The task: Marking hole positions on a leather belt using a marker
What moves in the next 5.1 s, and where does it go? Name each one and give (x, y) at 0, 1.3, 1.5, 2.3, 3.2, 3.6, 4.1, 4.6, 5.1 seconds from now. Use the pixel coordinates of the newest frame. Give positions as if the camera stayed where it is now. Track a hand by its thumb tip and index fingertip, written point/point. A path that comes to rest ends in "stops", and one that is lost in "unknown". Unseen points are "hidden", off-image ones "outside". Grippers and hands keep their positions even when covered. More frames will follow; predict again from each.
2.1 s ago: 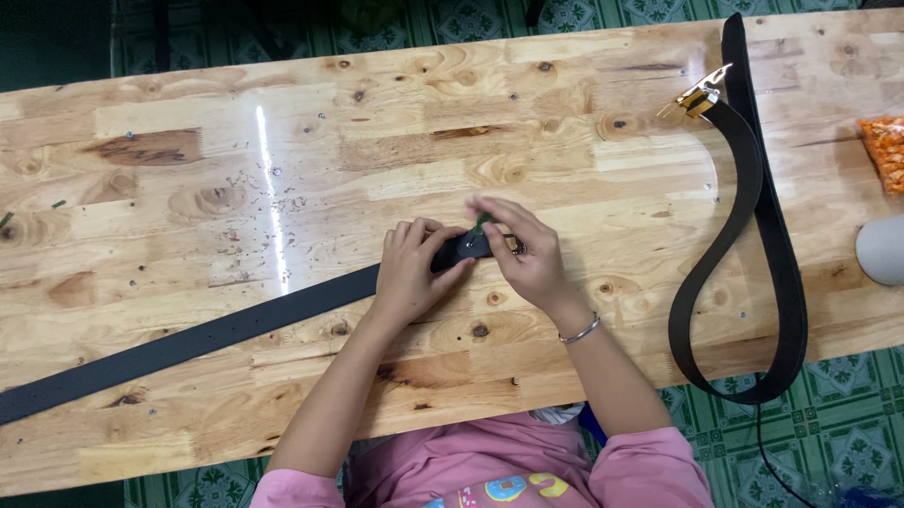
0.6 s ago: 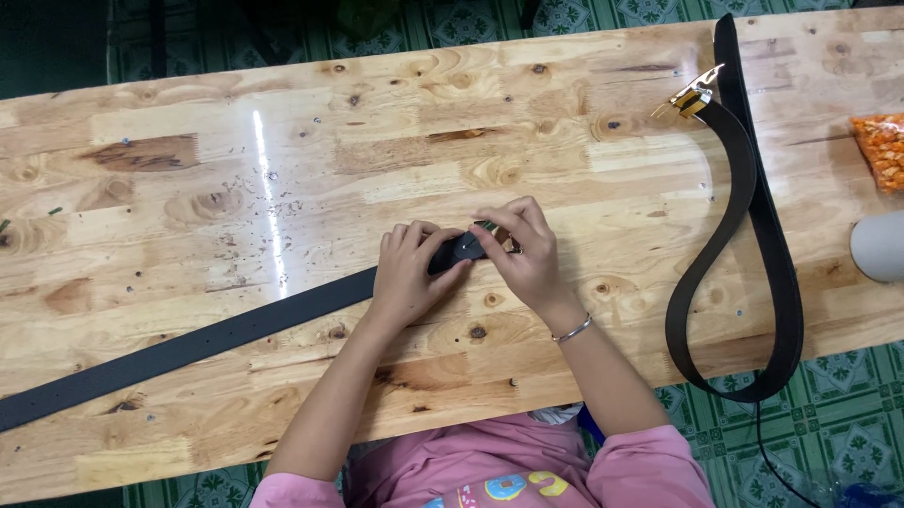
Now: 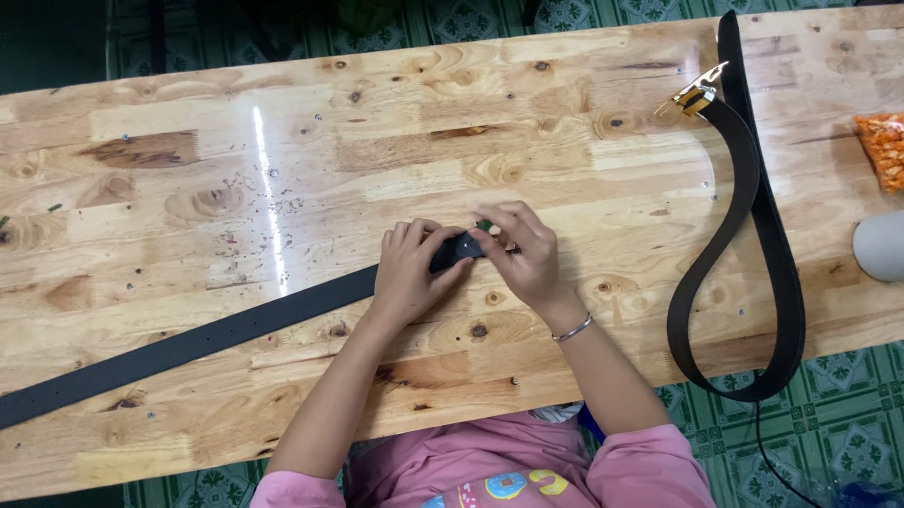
small green-handled tool: (482, 226) (487, 222) (486, 218) (491, 224) (483, 225) (486, 230) (484, 225) (507, 219) (487, 232)
left hand: (466, 265)/(461, 232) (481, 270)/(475, 220) (483, 267)/(476, 221) (493, 263)/(478, 228) (478, 268)/(465, 238) (482, 268)/(466, 239) (481, 268)/(465, 240) stops
right hand: (473, 230)/(475, 209) (489, 222)/(480, 196) (486, 225)/(474, 200) (477, 231)/(488, 205) (476, 229)/(473, 204) (482, 235)/(474, 210) (477, 234)/(474, 207) (493, 220)/(497, 197) (472, 230)/(472, 212)

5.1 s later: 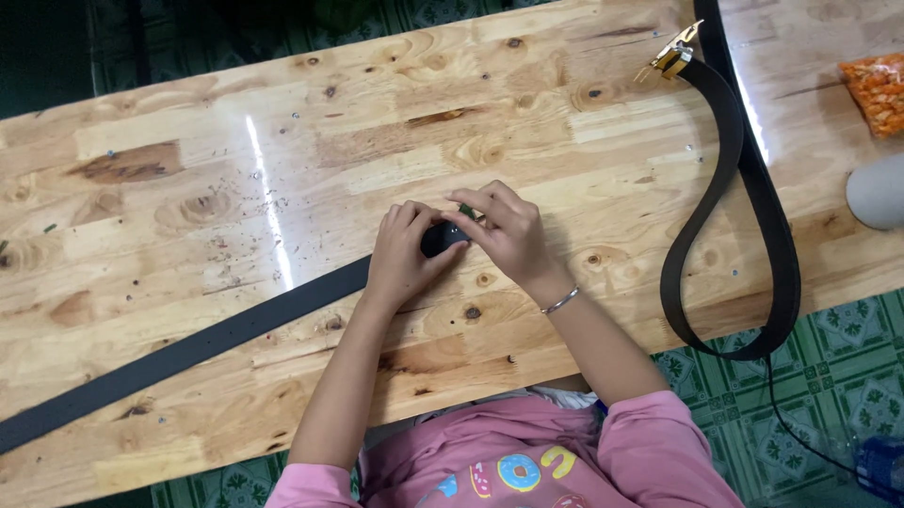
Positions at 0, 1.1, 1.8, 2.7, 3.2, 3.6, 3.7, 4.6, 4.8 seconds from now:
right hand: (450, 211)/(448, 193) (460, 207)/(449, 176) (455, 210)/(448, 167) (453, 213)/(450, 176) (458, 204)/(459, 182) (454, 212)/(451, 183) (449, 211)/(439, 178) (445, 218)/(444, 185) (458, 207)/(448, 175)

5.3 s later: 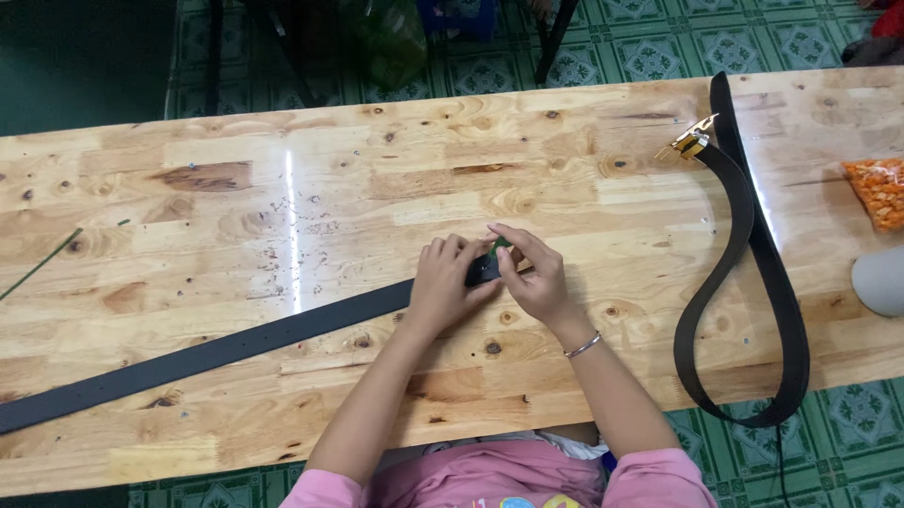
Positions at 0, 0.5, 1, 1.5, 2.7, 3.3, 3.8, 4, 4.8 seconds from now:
left hand: (495, 287)/(487, 249) (499, 287)/(493, 253) (490, 283)/(483, 258) (493, 284)/(482, 257) (488, 273)/(482, 267) stops
right hand: (501, 248)/(491, 226) (498, 246)/(491, 226) (495, 250)/(487, 228) (489, 253)/(491, 235) (489, 255)/(484, 234) (490, 252)/(501, 235) (488, 249)/(511, 237) (484, 249)/(508, 243) (493, 247)/(487, 239)

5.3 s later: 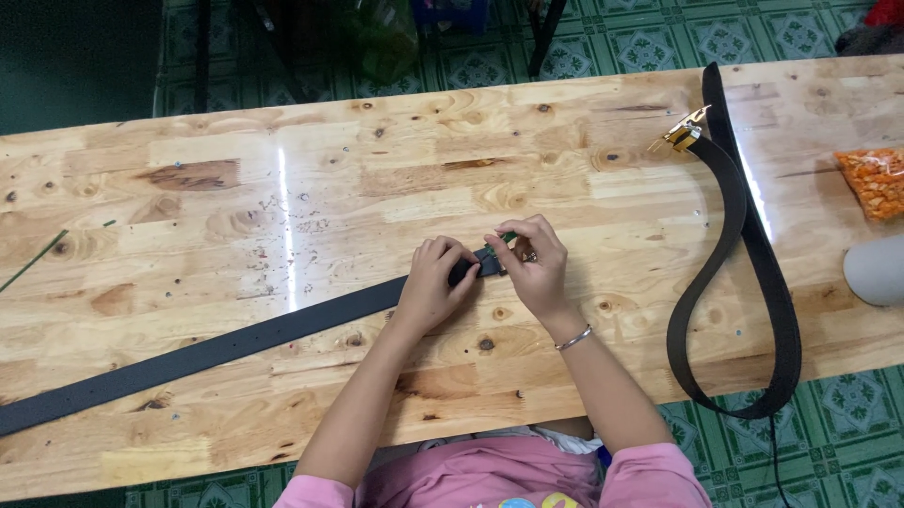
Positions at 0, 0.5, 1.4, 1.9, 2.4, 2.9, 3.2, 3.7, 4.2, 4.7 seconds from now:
right hand: (492, 234)/(498, 227) (488, 243)/(486, 222) (477, 246)/(483, 230) (488, 243)/(484, 228) (493, 239)/(494, 224) (491, 241)/(492, 227) (487, 241)/(479, 225) (488, 240)/(480, 221) (493, 239)/(485, 221) (486, 245)/(489, 228)

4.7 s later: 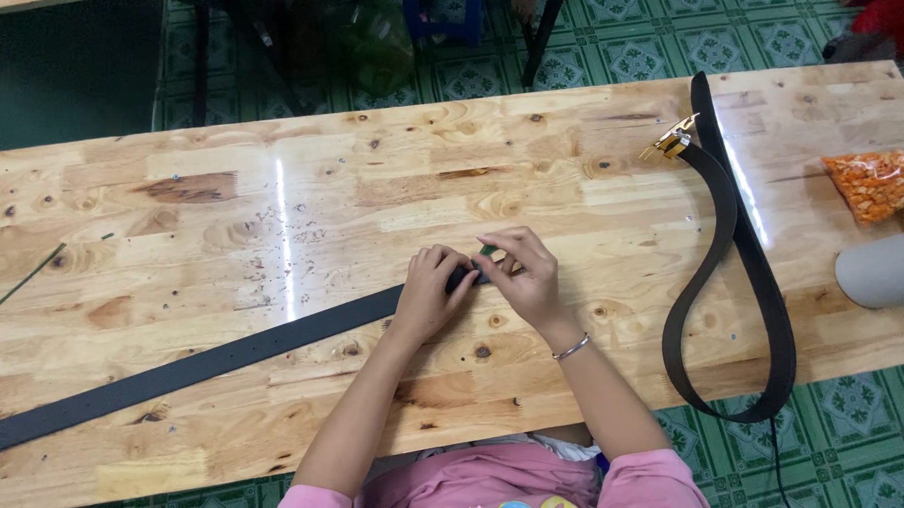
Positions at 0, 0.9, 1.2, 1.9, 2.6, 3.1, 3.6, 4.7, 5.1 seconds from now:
left hand: (474, 275)/(469, 269) (474, 278)/(470, 271) (475, 277)/(470, 267) (473, 291)/(450, 267) (473, 293)/(450, 269) (472, 292)/(452, 267) (473, 290)/(451, 265) (471, 293)/(452, 256) (433, 251)/(430, 238)

